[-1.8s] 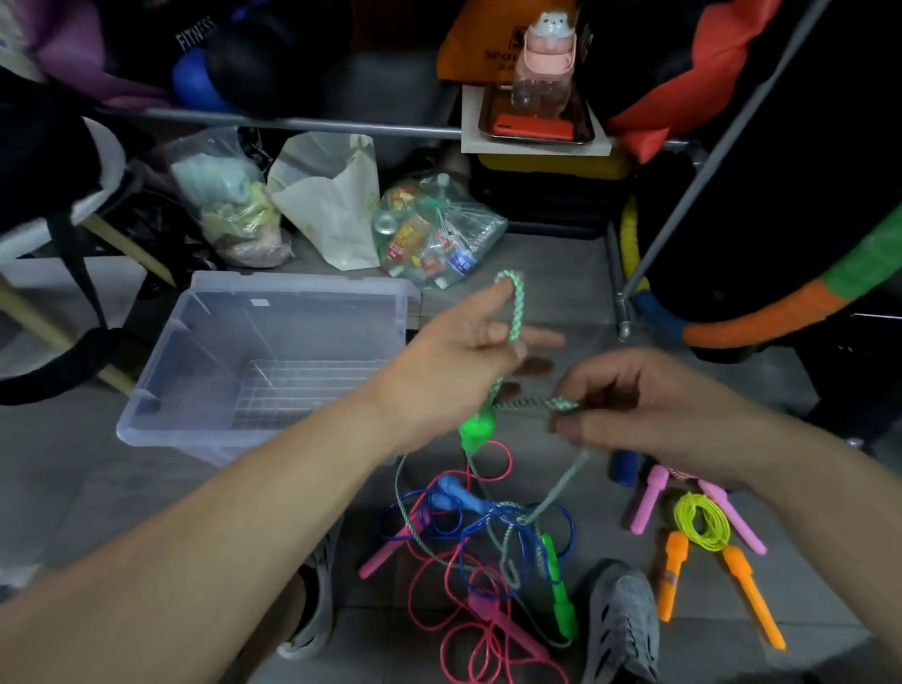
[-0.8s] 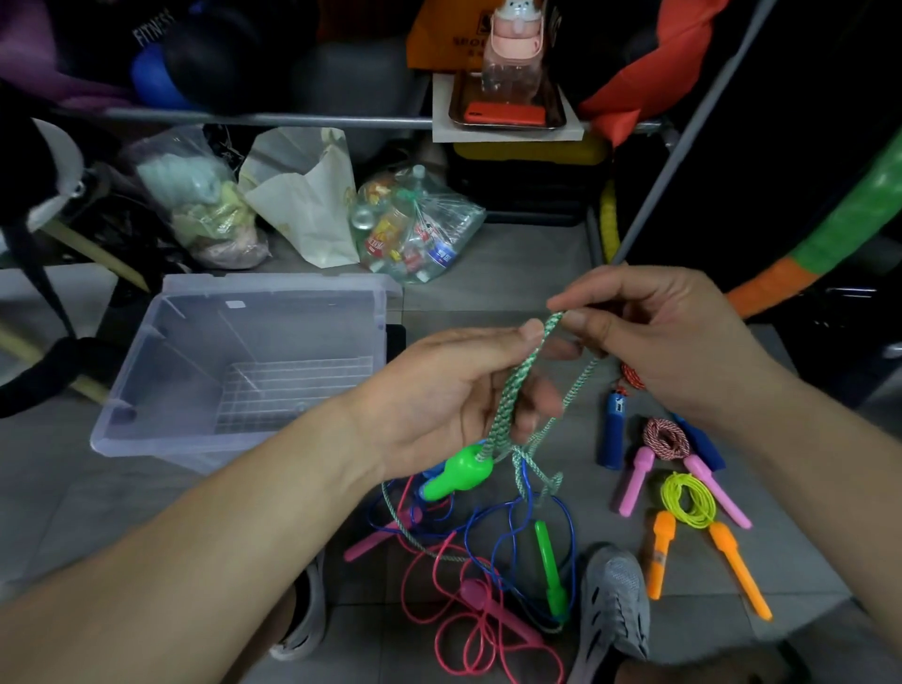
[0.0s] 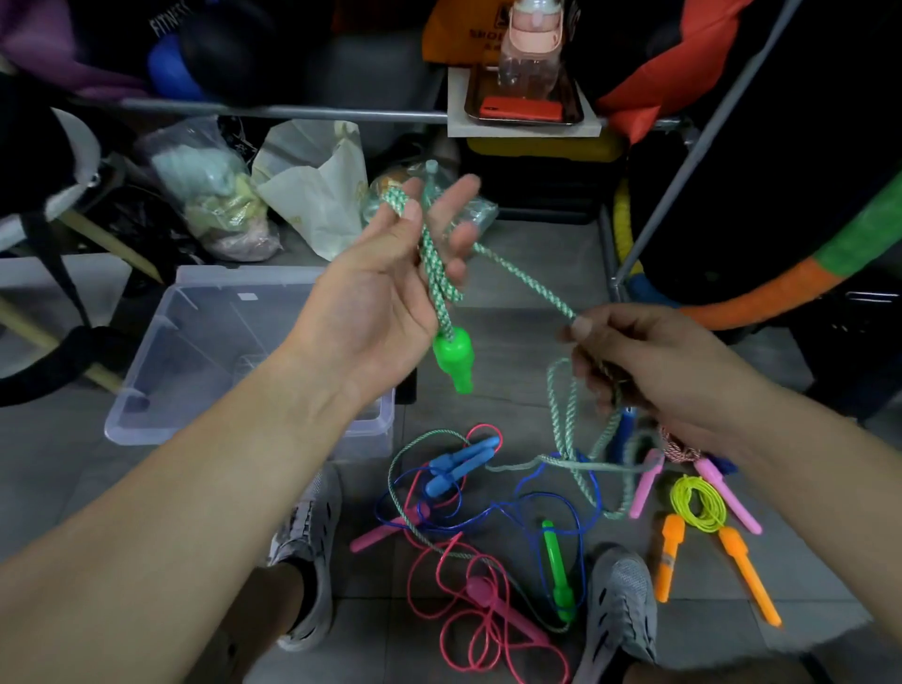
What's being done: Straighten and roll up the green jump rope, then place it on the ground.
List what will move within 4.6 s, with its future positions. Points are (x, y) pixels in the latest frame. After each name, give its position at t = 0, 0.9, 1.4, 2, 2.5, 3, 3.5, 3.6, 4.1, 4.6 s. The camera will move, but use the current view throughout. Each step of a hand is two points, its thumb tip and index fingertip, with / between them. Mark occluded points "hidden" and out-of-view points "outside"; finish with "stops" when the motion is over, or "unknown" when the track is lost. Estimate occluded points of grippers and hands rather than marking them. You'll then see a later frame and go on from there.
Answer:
green jump rope: (444, 289) (536, 401) (479, 296) (548, 371) (512, 329) (489, 281) (536, 395) (539, 396) (528, 383) (453, 275)
left hand: (430, 208)/(440, 182) (564, 370)/(611, 367) (480, 250)/(497, 208) (560, 386)/(542, 405) (508, 253)/(576, 257) (522, 299)/(529, 276) (570, 386)/(580, 400) (567, 381)/(593, 382) (554, 358)/(600, 351) (462, 247)/(476, 219)
right hand: (572, 330)/(564, 351) (596, 282)/(591, 304) (536, 384)/(541, 393) (640, 339)/(623, 332) (542, 347)/(532, 375) (566, 403)/(537, 424) (600, 313)/(592, 296) (589, 313)/(582, 316) (560, 333)/(562, 375) (524, 455)/(533, 469)

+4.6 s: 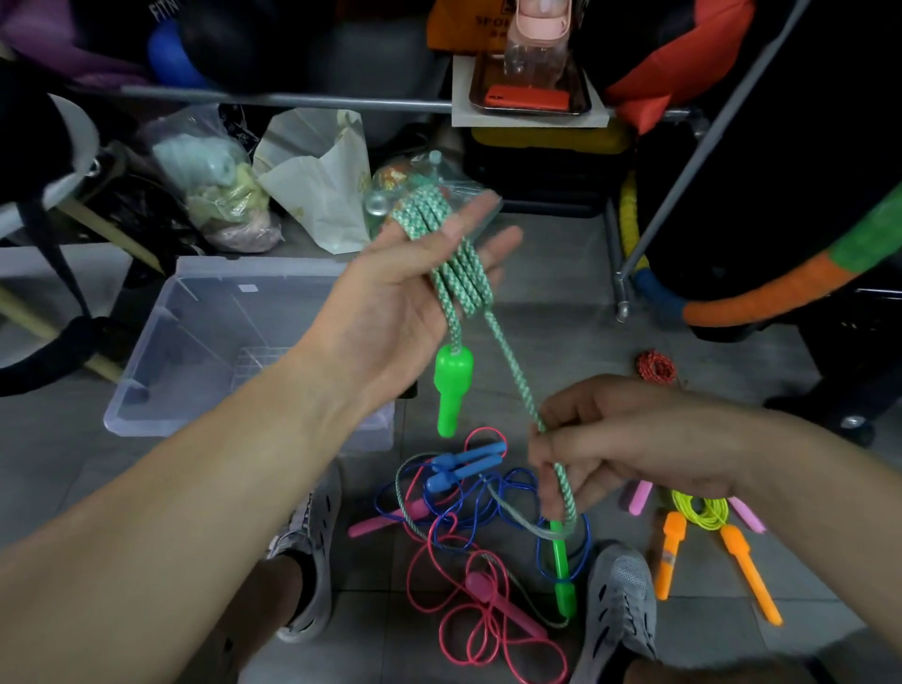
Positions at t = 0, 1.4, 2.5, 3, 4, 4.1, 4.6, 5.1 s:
green jump rope: (454, 268) (477, 249) (465, 275) (535, 384) (470, 271) (467, 262) (513, 341) (526, 354)
left hand: (464, 238)/(479, 210) (518, 265)/(518, 273) (501, 270)/(505, 259) (567, 370)/(603, 359) (438, 187)/(490, 206) (454, 188)/(494, 205) (546, 340)/(545, 363) (538, 315)/(586, 331)
right hand: (525, 453)/(534, 467) (561, 435)/(533, 419) (586, 422)/(562, 435) (610, 315)/(600, 302) (518, 401)/(528, 429) (533, 403)/(552, 440) (606, 299)/(594, 326) (591, 299)/(571, 303)

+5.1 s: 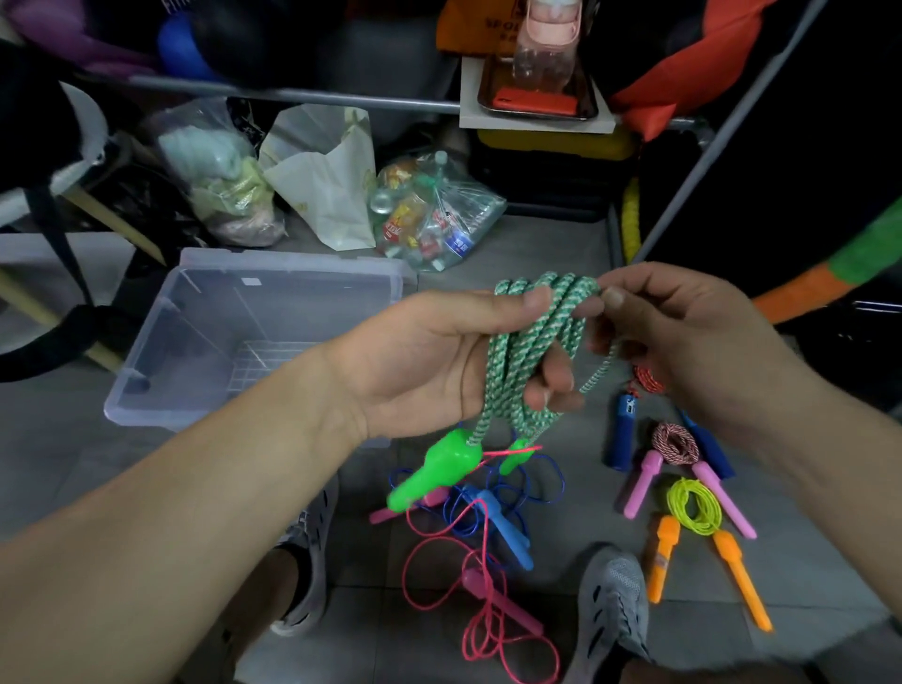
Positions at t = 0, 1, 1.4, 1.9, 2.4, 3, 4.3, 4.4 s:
green jump rope: (533, 353) (520, 333) (543, 381) (539, 384) (557, 361) (549, 349) (550, 344) (544, 336)
left hand: (548, 314)/(592, 332) (573, 315)/(555, 328) (572, 367)/(594, 377) (574, 380)/(564, 384) (555, 338)/(555, 352) (542, 310)/(515, 350) (551, 308)/(539, 328) (547, 301)/(529, 323)
right hand: (598, 301)/(579, 304) (552, 372)/(563, 387) (591, 317)/(591, 341) (557, 319)/(532, 324) (570, 299)/(561, 304) (602, 309)/(572, 346) (593, 298)/(530, 337) (567, 336)/(519, 350)

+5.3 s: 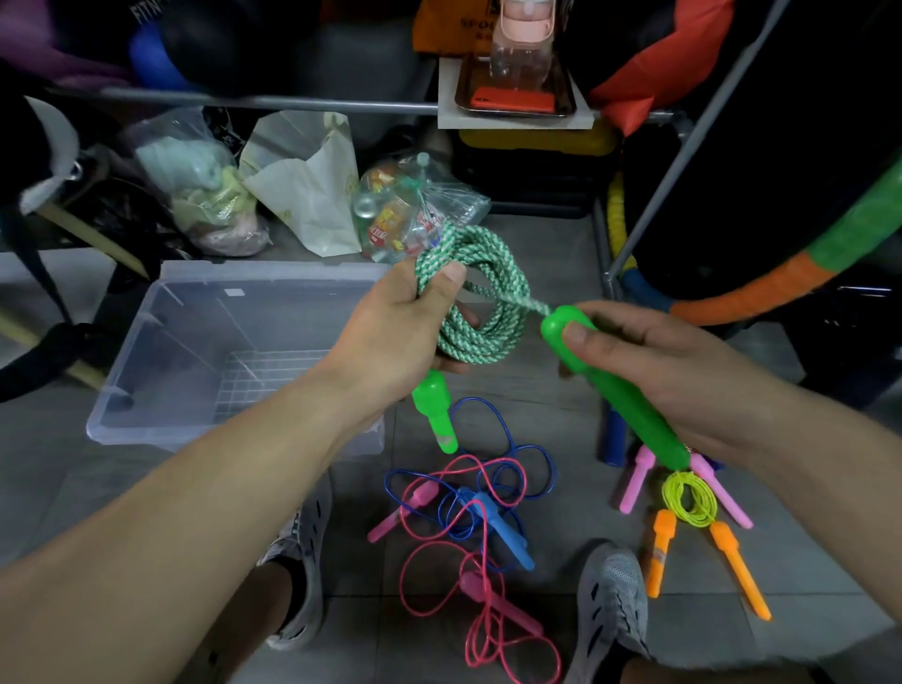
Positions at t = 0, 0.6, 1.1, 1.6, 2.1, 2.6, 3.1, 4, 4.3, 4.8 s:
green jump rope: (476, 296) (531, 351) (556, 362) (561, 359) (564, 374) (523, 314) (460, 286) (550, 343) (564, 330) (568, 341)
left hand: (456, 266)/(464, 286) (513, 331)/(513, 355) (537, 354)/(525, 376) (541, 374)/(548, 360) (540, 413)/(565, 384) (510, 314)/(514, 297) (443, 266)/(446, 266) (540, 380)/(516, 364) (465, 400)/(459, 360) (472, 277)/(472, 285)
right hand: (561, 335)/(535, 335) (642, 253)/(609, 273) (639, 254)/(628, 273) (639, 263)/(621, 268) (601, 286)/(599, 289) (531, 345)/(499, 330) (549, 404)/(505, 406) (571, 306)/(554, 310) (586, 294)/(572, 299) (563, 321)/(573, 313)

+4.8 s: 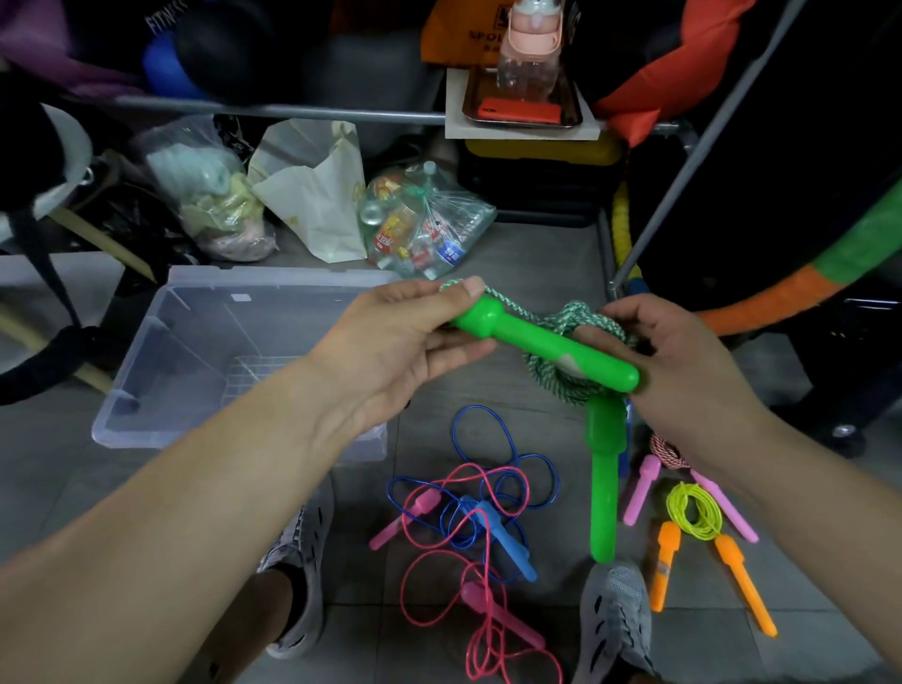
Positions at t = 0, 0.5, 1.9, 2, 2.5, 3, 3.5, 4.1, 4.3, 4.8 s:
green jump rope: (575, 353) (569, 350) (566, 350) (582, 344) (622, 312) (649, 312) (605, 356) (594, 360) (594, 359) (590, 371)
left hand: (480, 288)/(480, 295) (517, 313)/(469, 293) (574, 403)/(566, 349) (582, 394)/(577, 376) (589, 309)/(568, 358) (619, 319)/(613, 363) (583, 395)/(584, 371) (587, 383)/(577, 364) (583, 381)/(566, 369) (482, 439)/(472, 439)
right hand: (570, 332)/(580, 324) (564, 327)/(586, 323) (595, 320)/(575, 308) (608, 301)/(594, 290) (604, 342)/(636, 280) (662, 319)/(662, 291) (600, 374)/(620, 357) (591, 375)/(612, 365) (589, 381)/(609, 371) (527, 470)/(527, 463)

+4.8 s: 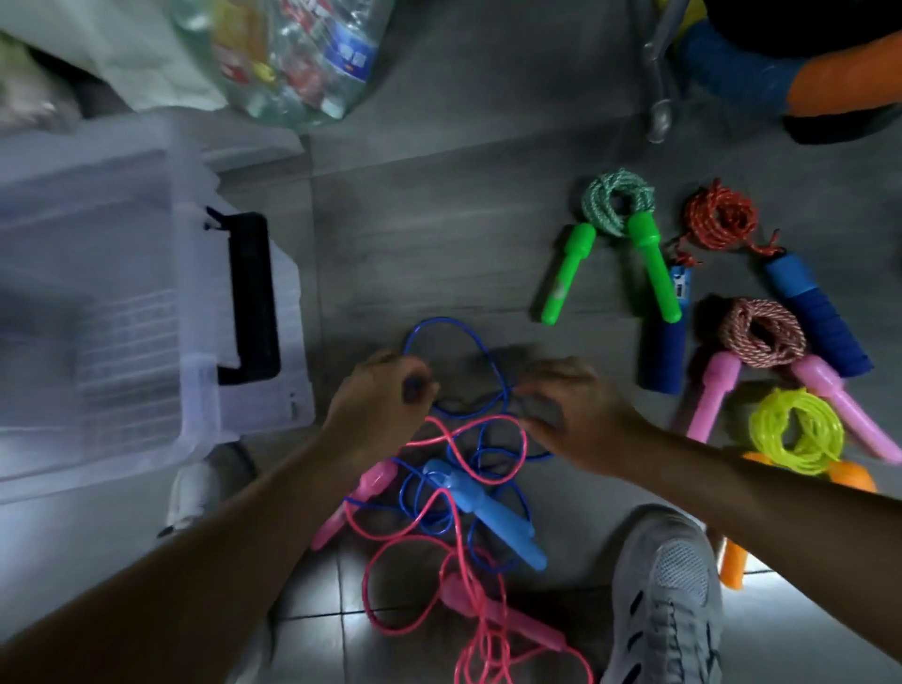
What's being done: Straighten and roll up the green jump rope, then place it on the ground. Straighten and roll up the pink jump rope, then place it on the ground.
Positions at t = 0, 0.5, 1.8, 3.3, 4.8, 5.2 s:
pink jump rope: (444, 550) (435, 576) hidden hidden hidden hidden
left hand: (437, 387)/(426, 384) (424, 484)/(437, 425) unknown
right hand: (517, 419)/(520, 399) (473, 441)/(469, 442) unknown

